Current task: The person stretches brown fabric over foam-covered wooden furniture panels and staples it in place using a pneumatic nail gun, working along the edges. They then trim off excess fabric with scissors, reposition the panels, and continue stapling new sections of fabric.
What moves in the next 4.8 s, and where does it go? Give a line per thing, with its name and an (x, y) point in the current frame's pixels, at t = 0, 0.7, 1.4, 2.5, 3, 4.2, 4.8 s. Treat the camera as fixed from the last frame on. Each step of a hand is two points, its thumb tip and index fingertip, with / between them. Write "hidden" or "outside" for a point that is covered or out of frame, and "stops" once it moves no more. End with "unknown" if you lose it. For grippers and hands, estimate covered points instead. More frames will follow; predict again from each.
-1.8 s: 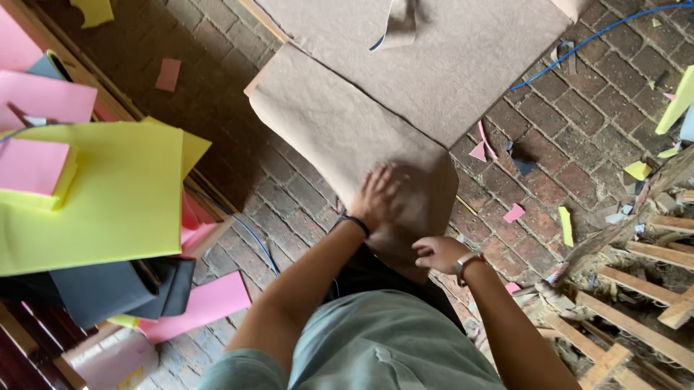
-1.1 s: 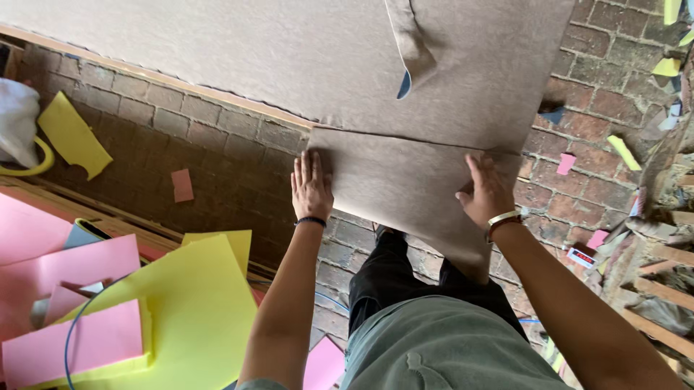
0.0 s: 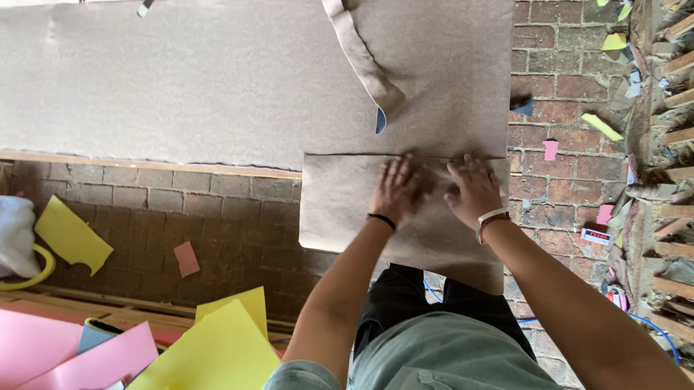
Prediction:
brown fabric piece: (403, 217) (396, 221) (404, 214) hidden (376, 193) (376, 193) (386, 198)
blue pneumatic nail gun: hidden hidden outside outside outside (449, 72) (459, 74)
left hand: (424, 195)/(421, 165) (425, 214)/(419, 185) (508, 241)/(511, 205) outside outside/(687, 364) (429, 254)/(420, 251) (303, 229)/(283, 229)
right hand: (444, 197)/(449, 165) (443, 223)/(446, 179) (597, 302)/(613, 288) outside outside (457, 93)/(446, 73) (477, 168)/(477, 138)

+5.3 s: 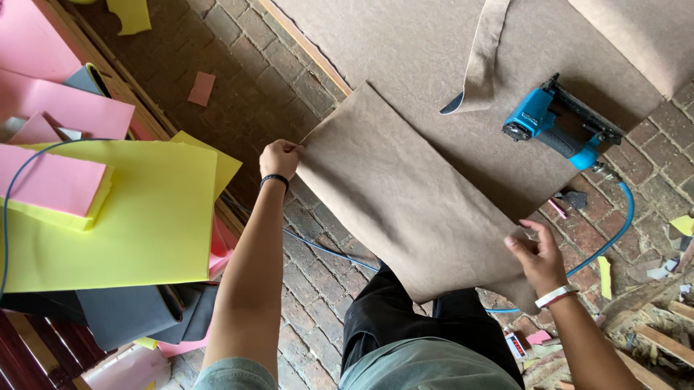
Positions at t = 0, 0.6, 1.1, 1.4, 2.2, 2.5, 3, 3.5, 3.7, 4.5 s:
brown fabric piece: (403, 200) (396, 209) (392, 213) (393, 213) (392, 213) (388, 216) (394, 215) (390, 216) (391, 216) (393, 210)
left hand: (301, 146)/(296, 147) (351, 111)/(357, 99) (349, 110)/(351, 109) (351, 112)/(360, 106) (358, 101)/(351, 103) (349, 102)/(349, 108) (359, 102)/(351, 105) (357, 100)/(353, 106) (357, 99)/(353, 104) (354, 98)/(353, 95)
right hand: (507, 240)/(520, 223) (479, 264)/(496, 255) (475, 270)/(500, 247) (483, 271)/(490, 248) (491, 256)/(495, 259) (487, 270)/(477, 276) (491, 248)/(495, 262) (495, 253)/(500, 266) (499, 246)/(504, 262) (493, 244)/(499, 253)

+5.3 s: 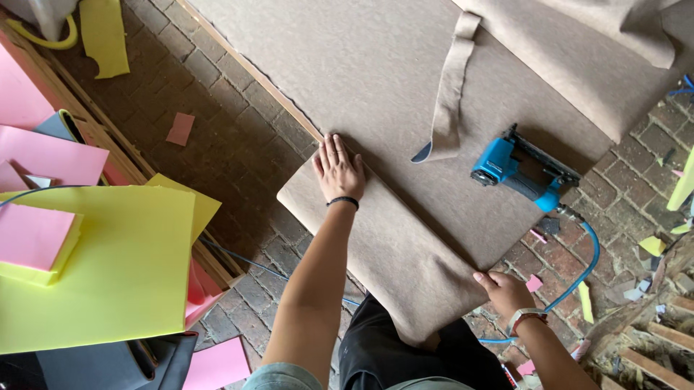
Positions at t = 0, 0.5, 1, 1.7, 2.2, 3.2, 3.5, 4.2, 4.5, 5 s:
brown fabric piece: (385, 249) (380, 238) (367, 228) (352, 225) (355, 226) (355, 218) (369, 232) (367, 232) (362, 228) (353, 218)
blue pneumatic nail gun: (523, 171) (511, 161) (520, 109) (328, 97) (330, 86) (418, 103) (418, 103) (418, 103) (418, 103) (379, 88)
left hand: (358, 152)/(333, 133) (349, 149)/(327, 129) (339, 142)/(312, 130) (339, 139)/(311, 129) (341, 139)/(313, 129) (400, 196)/(383, 171) (407, 201)/(392, 175) (448, 246)/(431, 218) (470, 261)/(444, 230) (463, 255)/(415, 227)
right hand: (476, 274)/(487, 286) (522, 200)/(535, 159) (514, 131)/(523, 129) (355, 100)/(361, 82) (359, 90)/(355, 75) (452, 272)/(472, 275) (458, 287)/(473, 291) (460, 276)/(462, 278) (461, 274)/(465, 274) (383, 117)/(373, 71)

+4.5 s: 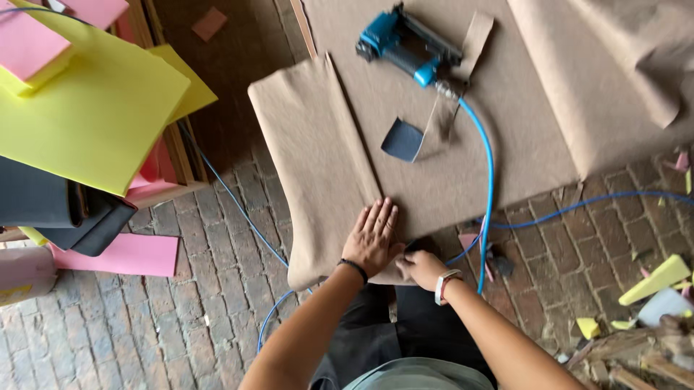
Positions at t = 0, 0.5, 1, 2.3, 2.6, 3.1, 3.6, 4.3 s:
brown fabric piece: (320, 173) (315, 159) (308, 159) (311, 155) stops
blue pneumatic nail gun: (407, 47) (383, 24) (396, 183) (341, 44) (326, 39) (339, 69) (353, 94) (364, 117)
left hand: (404, 246)/(393, 207) (399, 238)/(368, 193) (390, 237)/(373, 188) (376, 126)/(338, 105) (370, 123)/(335, 101) (375, 136)/(342, 117) (387, 158)/(353, 139) (394, 171)/(359, 155)
right hand: (392, 258)/(397, 262) (384, 71)/(393, 20) (428, 191)/(422, 175) (372, 63)/(377, 48) (358, 56)/(364, 41) (372, 83)/(380, 66) (383, 108)/(388, 95) (394, 130)/(399, 116)

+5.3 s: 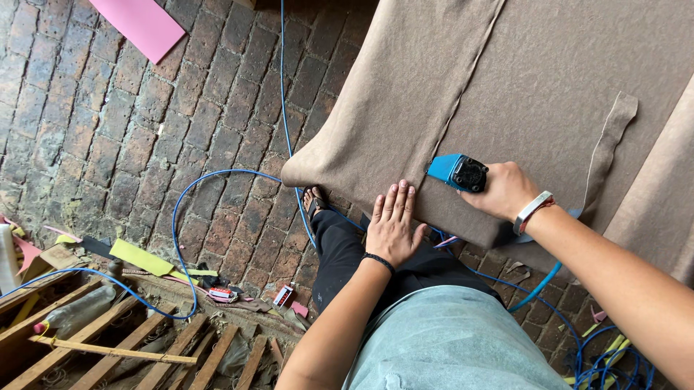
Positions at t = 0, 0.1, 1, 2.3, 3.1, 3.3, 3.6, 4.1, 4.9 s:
brown fabric piece: (393, 97) (394, 99) (406, 96) (399, 127) (396, 96) (392, 97) (388, 94) (386, 107) (399, 139)
blue pneumatic nail gun: (459, 173) (459, 176) (517, 146) (489, 102) (495, 66) (475, 68) (467, 58) (432, 40) (466, 92)
left hand: (425, 226)/(410, 187) (422, 228)/(408, 191) (399, 242)/(395, 205) (422, 20)/(412, 3) (409, 31)/(393, 19) (411, 21)/(387, 19) (411, 18)/(388, 19) (414, 14)/(388, 19) (392, 9)/(395, 31)
right hand: (462, 192)/(472, 183) (461, 195)/(470, 185) (503, 169)/(527, 150) (472, 105)/(474, 118) (478, 64)/(479, 65) (456, 65)/(454, 75) (449, 55)/(449, 60) (415, 41)/(413, 56) (452, 104)/(472, 101)

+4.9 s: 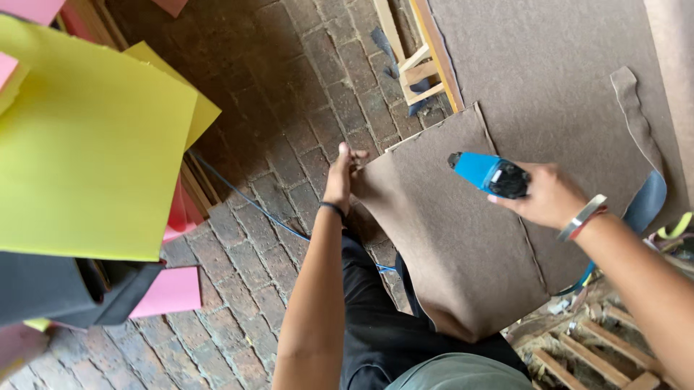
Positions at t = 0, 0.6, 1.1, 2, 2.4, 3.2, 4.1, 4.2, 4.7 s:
brown fabric piece: (455, 227) (462, 208) (455, 199) (451, 206) (454, 205) (456, 198) (454, 204) stops
blue pneumatic nail gun: (491, 175) (436, 119) (424, 101) (434, 132) (446, 165) (452, 180) (457, 184) (459, 187) (461, 190)
left hand: (352, 144)/(364, 150) (379, 154)/(385, 161) (364, 155)/(372, 164) (356, 158)/(362, 165) (355, 156)/(360, 161) (385, 201)/(379, 203) stops
right hand: (494, 197)/(500, 176) (448, 137)/(464, 120) (438, 127)/(463, 110) (451, 156)/(463, 136) (463, 180)/(467, 162) (467, 197)/(468, 176) (475, 202)/(488, 183) (476, 206)/(491, 187) (478, 210)/(491, 191)

